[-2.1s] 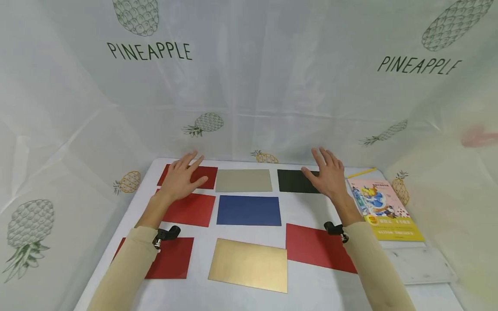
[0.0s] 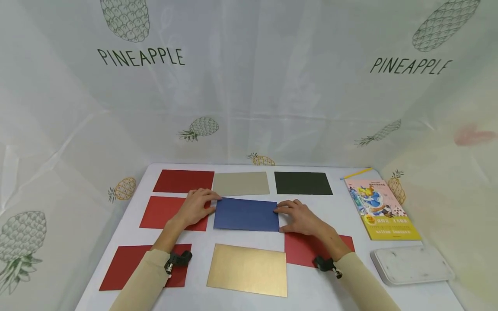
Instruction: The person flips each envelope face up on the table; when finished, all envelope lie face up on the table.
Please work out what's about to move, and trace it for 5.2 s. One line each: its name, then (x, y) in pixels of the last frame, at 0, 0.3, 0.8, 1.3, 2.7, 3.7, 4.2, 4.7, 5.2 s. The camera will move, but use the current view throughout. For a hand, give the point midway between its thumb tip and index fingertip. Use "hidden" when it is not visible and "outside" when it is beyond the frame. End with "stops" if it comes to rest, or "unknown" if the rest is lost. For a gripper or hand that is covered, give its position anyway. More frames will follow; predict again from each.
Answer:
left hand: (218, 206) (217, 206) (215, 207) (215, 208) (217, 200) (216, 212) (215, 215) (213, 207) (211, 185)
right hand: (279, 224) (278, 226) (279, 221) (283, 219) (282, 198) (274, 210) (273, 211) (274, 206) (268, 191)

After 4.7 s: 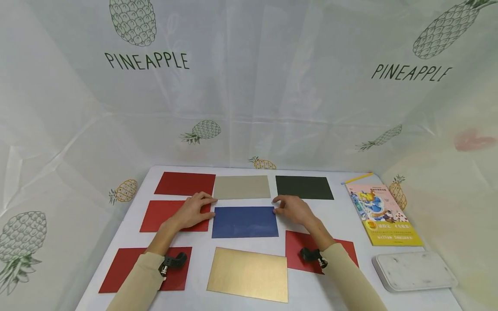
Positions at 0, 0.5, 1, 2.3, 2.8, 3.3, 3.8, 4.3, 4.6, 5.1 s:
left hand: (215, 210) (213, 188) (212, 184) (215, 183) (216, 183) (214, 187) (213, 185) (214, 189) (215, 191) (217, 187)
right hand: (276, 210) (269, 195) (268, 195) (269, 198) (271, 199) (276, 187) (278, 181) (278, 180) (276, 181) (272, 184)

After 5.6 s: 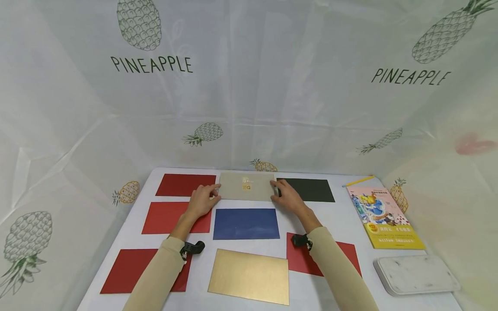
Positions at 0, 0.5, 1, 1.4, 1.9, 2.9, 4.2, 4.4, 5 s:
left hand: (220, 193) (220, 196) (221, 196) (221, 196) (220, 195) (170, 205) (144, 218) stops
right hand: (273, 191) (273, 196) (273, 197) (273, 196) (273, 197) (215, 220) (206, 231) stops

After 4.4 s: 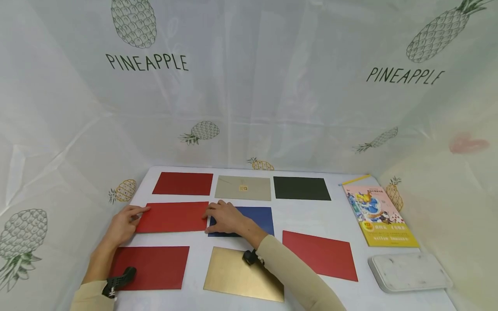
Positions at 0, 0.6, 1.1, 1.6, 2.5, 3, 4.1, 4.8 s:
bright red envelope: (174, 217) (172, 218) (172, 215) (176, 211) (212, 194) (257, 203) (306, 212) (308, 215)
left hand: (140, 217) (139, 215) (136, 215) (137, 215) (177, 203) (227, 201) (281, 208) (283, 211)
right hand: (202, 228) (202, 230) (205, 226) (209, 210) (244, 180) (287, 187) (339, 201) (337, 207)

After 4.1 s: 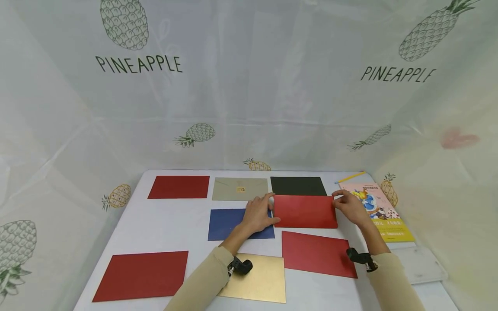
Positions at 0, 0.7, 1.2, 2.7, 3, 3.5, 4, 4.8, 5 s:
left hand: (279, 208) (281, 212) (280, 212) (288, 244) stops
right hand: (336, 200) (334, 206) (332, 209) (348, 270) (348, 271) (346, 270) (347, 268) (353, 269) (358, 262)

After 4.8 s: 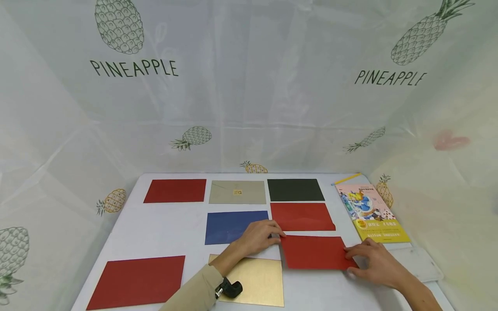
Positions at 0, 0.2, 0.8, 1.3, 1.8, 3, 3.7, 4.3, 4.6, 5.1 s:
crimson red envelope: (317, 252) (318, 250) (318, 238) (310, 234) (289, 229) (173, 222) (164, 226) stops
left hand: (285, 243) (285, 243) (288, 242) (283, 237) (256, 227) (138, 227) (129, 236) stops
right hand: (350, 270) (355, 263) (358, 236) (347, 227) (322, 222) (201, 212) (193, 216) stops

